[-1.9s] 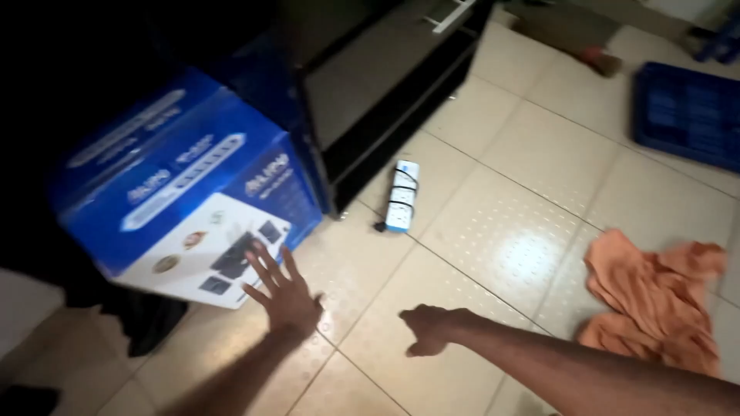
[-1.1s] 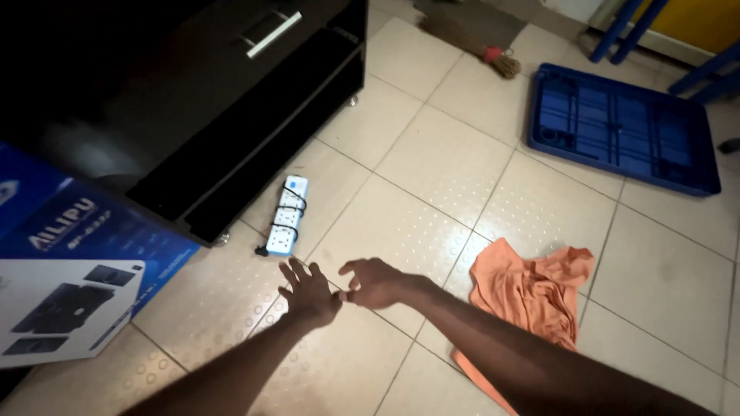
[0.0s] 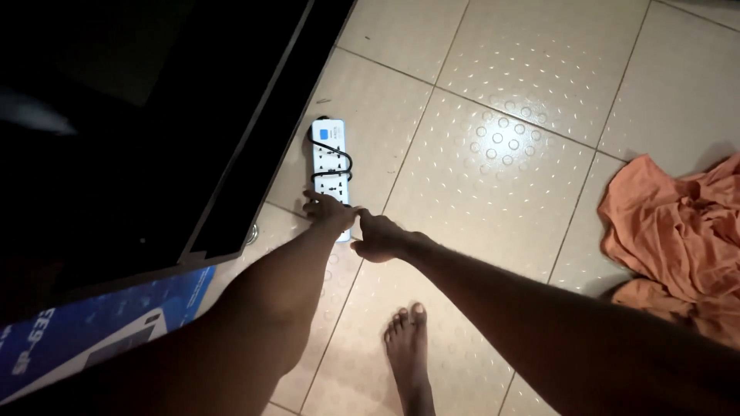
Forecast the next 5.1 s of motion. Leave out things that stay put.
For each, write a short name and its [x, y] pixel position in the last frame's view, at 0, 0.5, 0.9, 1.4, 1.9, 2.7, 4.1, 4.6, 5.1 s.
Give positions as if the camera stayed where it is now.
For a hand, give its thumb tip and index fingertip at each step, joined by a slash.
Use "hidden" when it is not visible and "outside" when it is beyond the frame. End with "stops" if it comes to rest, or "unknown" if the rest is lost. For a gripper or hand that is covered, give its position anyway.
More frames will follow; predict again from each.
white and blue power strip with black cord: [331, 179] [413, 200] outside hidden hidden hidden hidden hidden hidden
left hand: [361, 209]/[304, 194] [430, 247]/[403, 230] outside/[548, 210] unknown
right hand: [355, 247]/[360, 212] [431, 267]/[435, 222] unknown

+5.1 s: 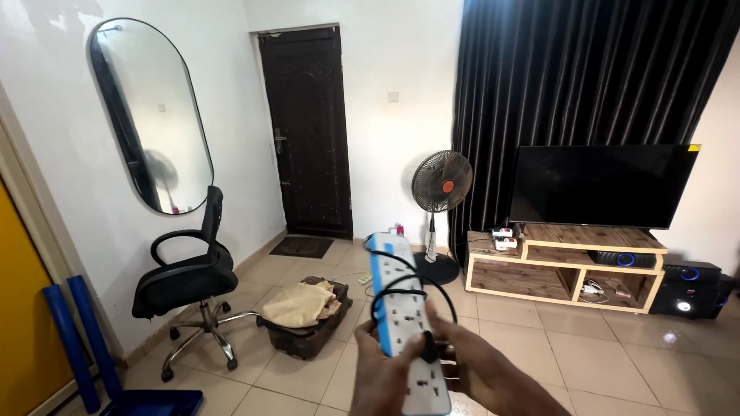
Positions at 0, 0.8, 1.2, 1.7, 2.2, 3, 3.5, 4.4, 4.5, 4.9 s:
white and blue power strip with black cord: [405, 324] [407, 319] [417, 326] [448, 321] [504, 315] outside hidden hidden hidden hidden
left hand: [421, 330]/[385, 323] [432, 361]/[389, 331] [427, 329]/[400, 326] [454, 320]/[429, 323] [511, 296]/[483, 319] outside unknown
right hand: [432, 314]/[419, 348] [448, 312]/[441, 359] [444, 311]/[435, 343] [466, 303]/[453, 332] [524, 297]/[508, 323] outside unknown

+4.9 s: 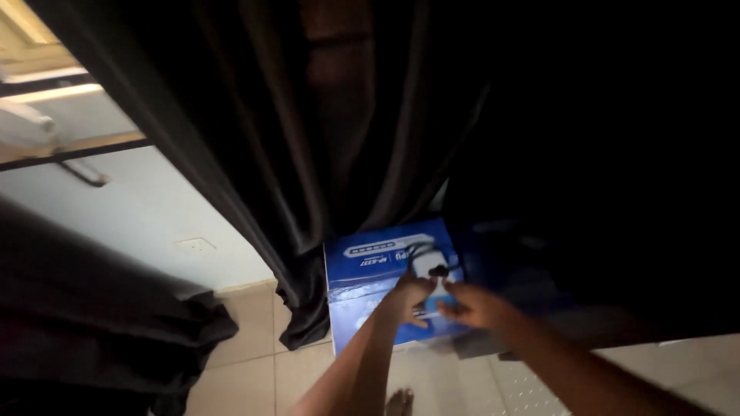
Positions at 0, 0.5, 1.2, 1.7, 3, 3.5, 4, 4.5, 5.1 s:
white and blue power strip with black cord: [431, 277] [435, 243] [420, 314] hidden hidden hidden hidden hidden hidden
left hand: [438, 279]/[420, 265] [444, 282]/[439, 291] outside unknown
right hand: [443, 292]/[440, 290] [460, 281]/[454, 279] outside unknown

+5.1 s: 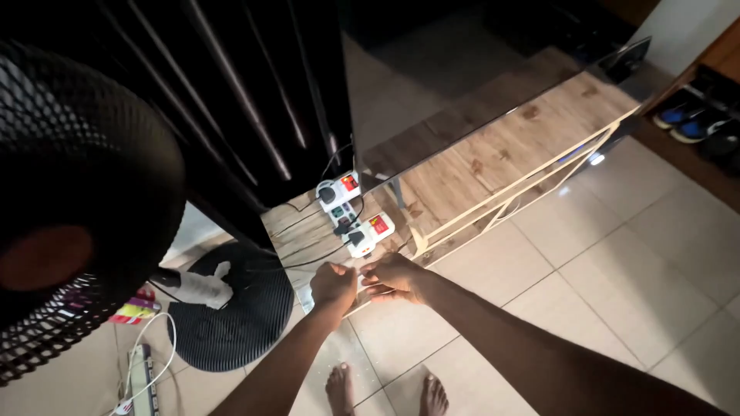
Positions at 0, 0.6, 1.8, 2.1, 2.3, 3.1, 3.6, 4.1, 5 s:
white plug-in surge protector with red label: [371, 233] [371, 233] [399, 202] [400, 202] [399, 200] [399, 201] [398, 201] [396, 200] [350, 229]
left hand: [353, 269]/[345, 274] [349, 191]/[339, 182] [395, 230]/[386, 199] [396, 230]/[387, 198] [396, 227]/[386, 201] [397, 231]/[383, 215] [390, 227]/[386, 214] [390, 226]/[382, 210] [335, 258]/[332, 239]
right hand: [368, 269]/[360, 274] [384, 237]/[396, 235] [392, 263]/[390, 234] [392, 261]/[393, 236] [391, 268]/[393, 240] [391, 268]/[390, 238] [390, 283]/[395, 241] [392, 283]/[393, 241] [392, 272]/[389, 239]

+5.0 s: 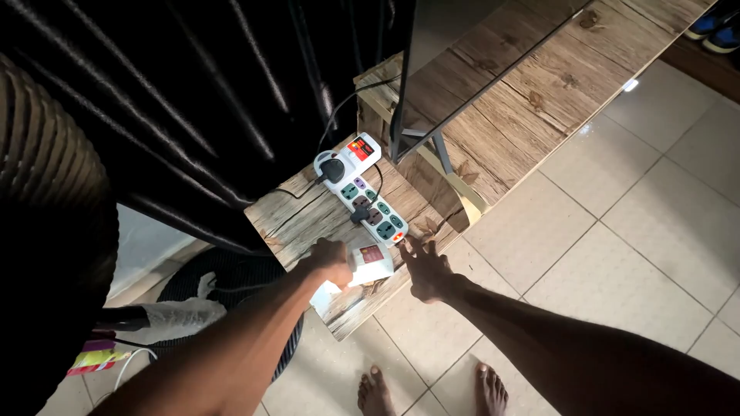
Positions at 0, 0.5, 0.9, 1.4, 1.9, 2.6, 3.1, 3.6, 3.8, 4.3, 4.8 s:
white plug-in surge protector with red label: [364, 265] [359, 270] [342, 275] [342, 275] [342, 275] [342, 275] [342, 275] [342, 275] [342, 275] [342, 275] [369, 294]
white plug-in surge protector with red and black label: [350, 159] [350, 159] [353, 160] [344, 162] [342, 163] [341, 164] [332, 174] [330, 187] [330, 187] [316, 197] [328, 299]
left hand: [345, 288]/[335, 261] [364, 276]/[346, 257] [349, 193]/[310, 155] [339, 200]/[320, 181] [329, 194]/[313, 193] [332, 195]/[314, 165] [323, 208]/[307, 185] [321, 219]/[298, 190] [321, 220]/[299, 195] [327, 212]/[290, 186] [269, 393]/[251, 399]
right hand: [419, 285]/[405, 243] [406, 268]/[405, 221] [402, 264]/[385, 225] [394, 271]/[378, 223] [390, 277]/[376, 226] [394, 273]/[376, 231] [392, 272]/[376, 229] [390, 269]/[375, 225] [388, 266]/[374, 223] [368, 259]/[374, 212] [320, 313]/[313, 285]

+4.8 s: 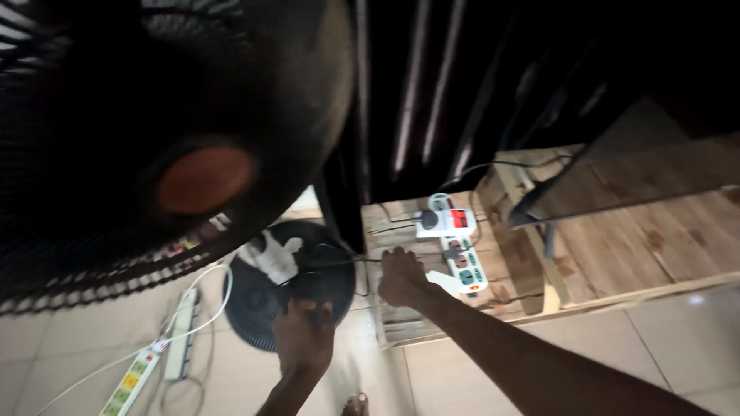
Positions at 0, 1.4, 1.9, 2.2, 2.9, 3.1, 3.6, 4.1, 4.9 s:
white plug-in surge protector with red label: [437, 283] [475, 283] [366, 345] outside outside hidden hidden outside outside
left hand: [328, 306]/[312, 304] [330, 302]/[325, 307] [331, 301]/[336, 318] outside outside unknown
right hand: [384, 281]/[389, 260] [446, 292]/[430, 263] [345, 321]/[364, 305] [248, 387]/outside outside outside [10, 231]/outside [166, 215]/[162, 216] [251, 322]/[293, 348]

